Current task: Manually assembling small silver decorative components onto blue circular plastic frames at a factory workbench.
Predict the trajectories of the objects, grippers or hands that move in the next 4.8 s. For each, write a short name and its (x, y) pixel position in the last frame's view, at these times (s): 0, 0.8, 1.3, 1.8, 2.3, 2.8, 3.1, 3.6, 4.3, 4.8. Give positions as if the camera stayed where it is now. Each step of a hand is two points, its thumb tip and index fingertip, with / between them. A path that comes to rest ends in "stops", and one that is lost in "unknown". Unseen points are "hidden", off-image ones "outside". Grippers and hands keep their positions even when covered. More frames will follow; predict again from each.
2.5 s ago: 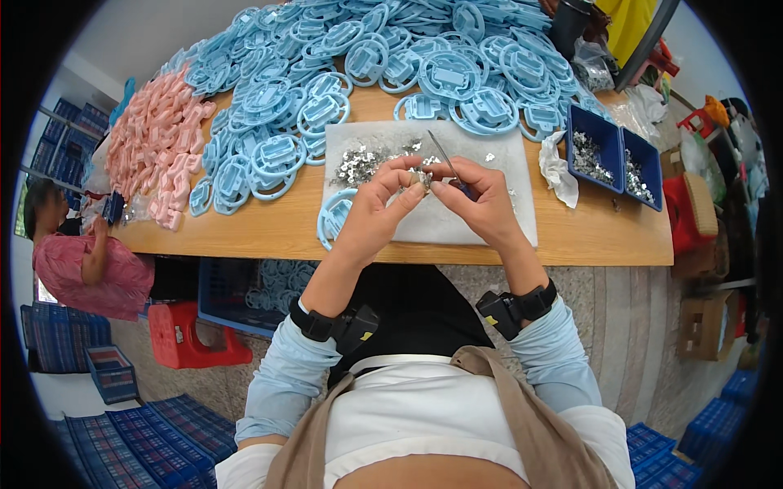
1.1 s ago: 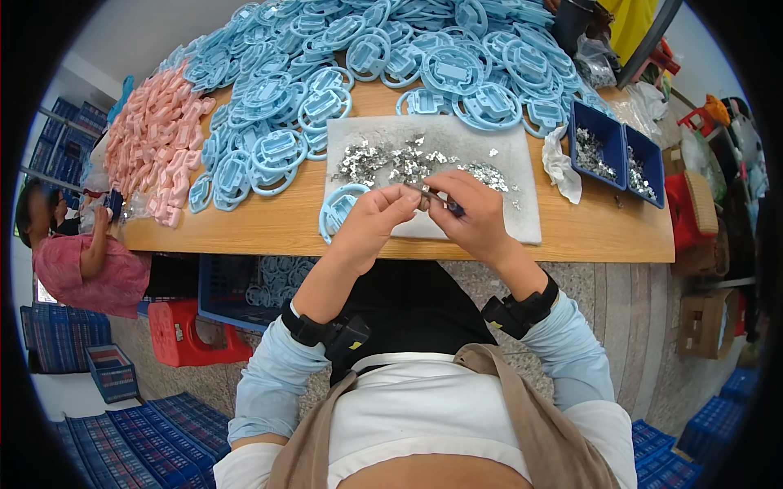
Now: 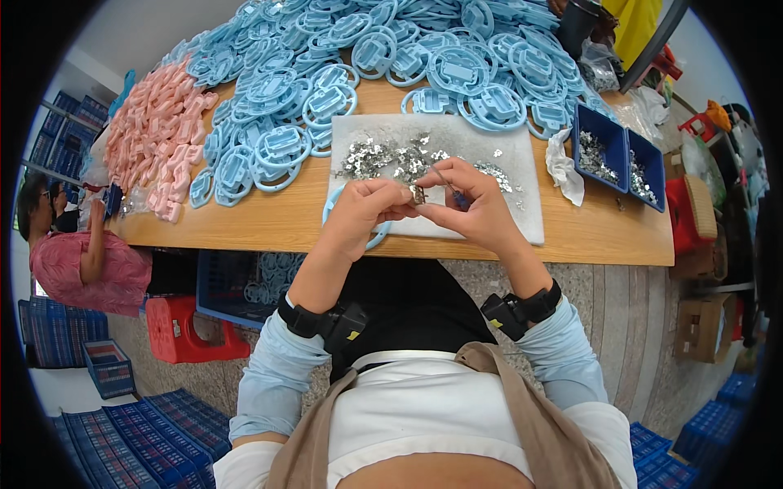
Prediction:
small blue-handled screwdriver: (451, 189) (455, 190) (443, 204) (440, 175) (511, 178) (452, 212) (413, 215) (409, 178) (388, 202) (386, 206)
blue circular plastic frame: (338, 210) (338, 210) (338, 210) (338, 210) (338, 210) (338, 210) (338, 210) (355, 216) (372, 236) (372, 236)
small silver metal piece: (416, 193) (407, 187) (409, 191) (414, 194) (430, 202) (387, 209) (374, 218) hidden hidden hidden
small flat silver metal tab: hidden hidden hidden hidden hidden (424, 210) (378, 219) (381, 194) hidden hidden
left hand: (404, 191)/(412, 197) (402, 194)/(400, 191) (403, 196)/(401, 195) (405, 200)/(405, 197) (424, 204)/(427, 205) (381, 213)/(384, 209) (374, 224)/(377, 222) (374, 231)/(339, 189) (384, 256)/(362, 202) (383, 254)/(366, 211)
right hand: (425, 213)/(422, 186) (427, 193)/(427, 200) (418, 203)/(420, 189) (428, 193)/(432, 193) (491, 193)/(492, 194) (427, 215)/(429, 200) (381, 226)/(383, 216) (388, 201)/(389, 194) (387, 219)/(382, 209) (389, 220)/(384, 209)

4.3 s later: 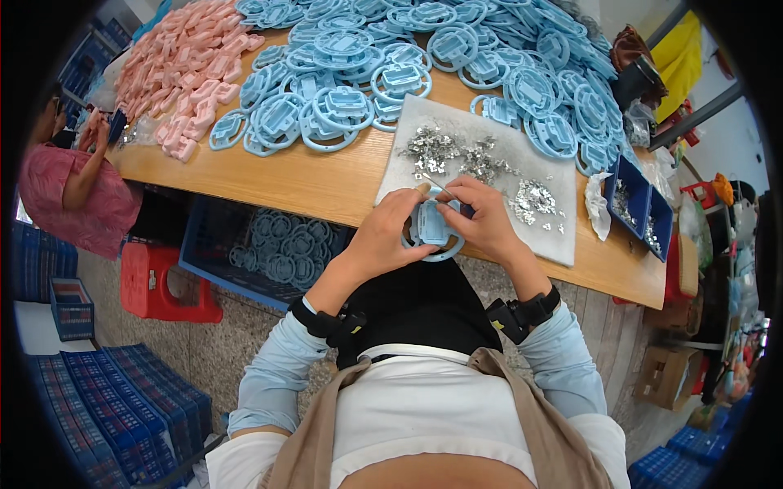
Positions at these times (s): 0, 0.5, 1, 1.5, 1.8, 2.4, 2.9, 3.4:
small blue-handled screwdriver: (450, 194) (447, 198) (448, 210) (430, 193) (437, 194) (453, 199) (468, 203) (472, 208)
blue circular plastic frame: (432, 224) (431, 225) (430, 226) (431, 226) (434, 223) (428, 221) (429, 246) (431, 245)
left hand: (431, 247)/(427, 187) (431, 245)/(426, 197) (429, 246)/(430, 203) (432, 245)/(430, 199) (437, 241)/(432, 195) (433, 241)/(427, 194) (429, 240)/(422, 215) (432, 241)/(432, 220)
right hand: (445, 211)/(442, 199) (446, 212)/(444, 200) (443, 211)/(439, 200) (442, 205)/(441, 199) (460, 237)/(454, 207) (457, 230)/(456, 208) (446, 231)/(446, 215) (449, 230)/(448, 216)

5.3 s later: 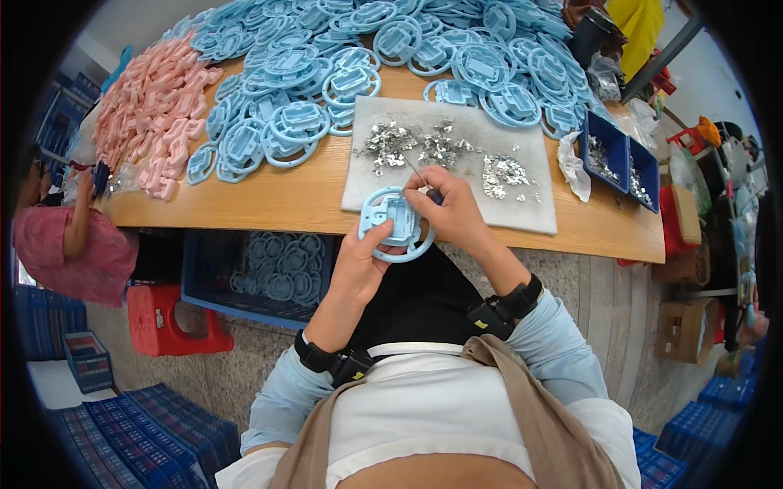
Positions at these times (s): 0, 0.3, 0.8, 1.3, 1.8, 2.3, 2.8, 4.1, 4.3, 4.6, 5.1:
small blue-handled screwdriver: (425, 182) (418, 196) (411, 194) (383, 211) (385, 224) (398, 210) (397, 211) (433, 207) (456, 202) (473, 141) (468, 157)
blue circular plastic frame: (396, 224) (394, 225) (392, 227) (393, 224) (392, 224) (395, 222) (395, 223) (398, 230) (395, 226) (391, 226) (409, 237)
left hand: (385, 222)/(387, 209) (390, 224)/(389, 210) (392, 225)/(390, 210) (388, 209)/(387, 201) (382, 210)/(386, 201) (380, 208)/(384, 199) (382, 210)/(386, 201) (386, 207)/(394, 204) (383, 202)/(388, 198) (386, 205)/(385, 205) (406, 209)/(408, 198)
right hand: (413, 197)/(414, 194) (403, 201)/(405, 195) (402, 201)/(405, 195) (408, 212)/(398, 200) (404, 224)/(393, 200) (422, 235)/(405, 207) (422, 243)/(408, 211) (429, 227)/(419, 201) (447, 204)/(438, 189) (475, 149)/(477, 146) (470, 168)/(470, 162)

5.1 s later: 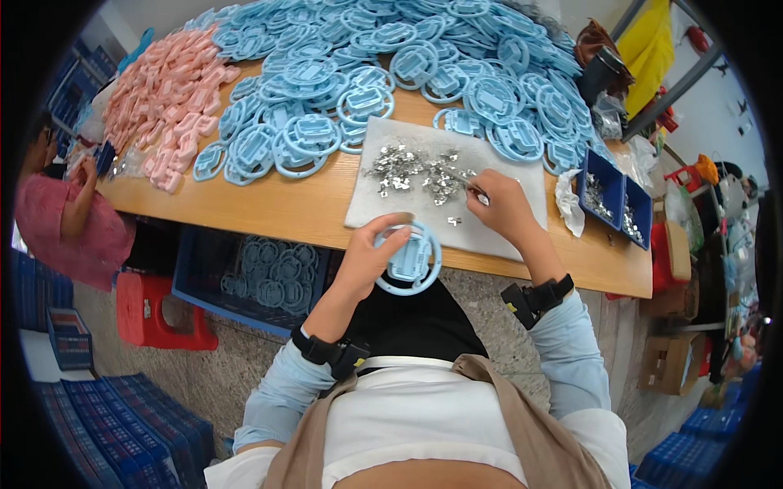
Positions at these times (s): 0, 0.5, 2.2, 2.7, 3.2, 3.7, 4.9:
small blue-handled screwdriver: (470, 186) (451, 233) (417, 229) (362, 250) (332, 232) (303, 213) (405, 217)
blue circular plastic frame: (407, 258) (423, 272) (399, 267) (343, 277) hidden hidden hidden
blue circular plastic frame: (311, 134) (311, 134) (311, 134) (311, 134) (308, 138) (297, 191) (390, 242)
small flat silver metal tab: (469, 187) (430, 231) hidden hidden hidden hidden hidden
left hand: (407, 231)/(410, 221) (423, 234)/(425, 235) (387, 236)/(389, 222) (330, 257)/(339, 251) (237, 289)/(233, 282) (337, 216)/(288, 182) (386, 238)/(389, 216)
right hand: (471, 196)/(472, 191) (436, 237)/(437, 232) (408, 249)/(407, 229) (348, 264)/(345, 241) (328, 167)/(328, 161) (317, 219)/(320, 211) (408, 225)/(405, 217)

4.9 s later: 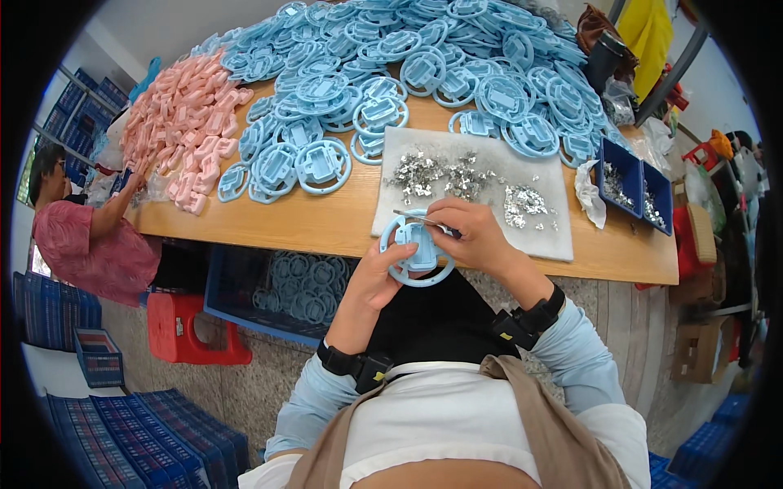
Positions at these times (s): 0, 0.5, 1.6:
small blue-handled screwdriver: (431, 222) (422, 238) hidden
left hand: (414, 245)/(415, 223) (406, 234)/(410, 226) (412, 217)/(412, 214)
right hand: (434, 230)/(430, 222) (428, 249)/(425, 235) (428, 235)/(425, 223)

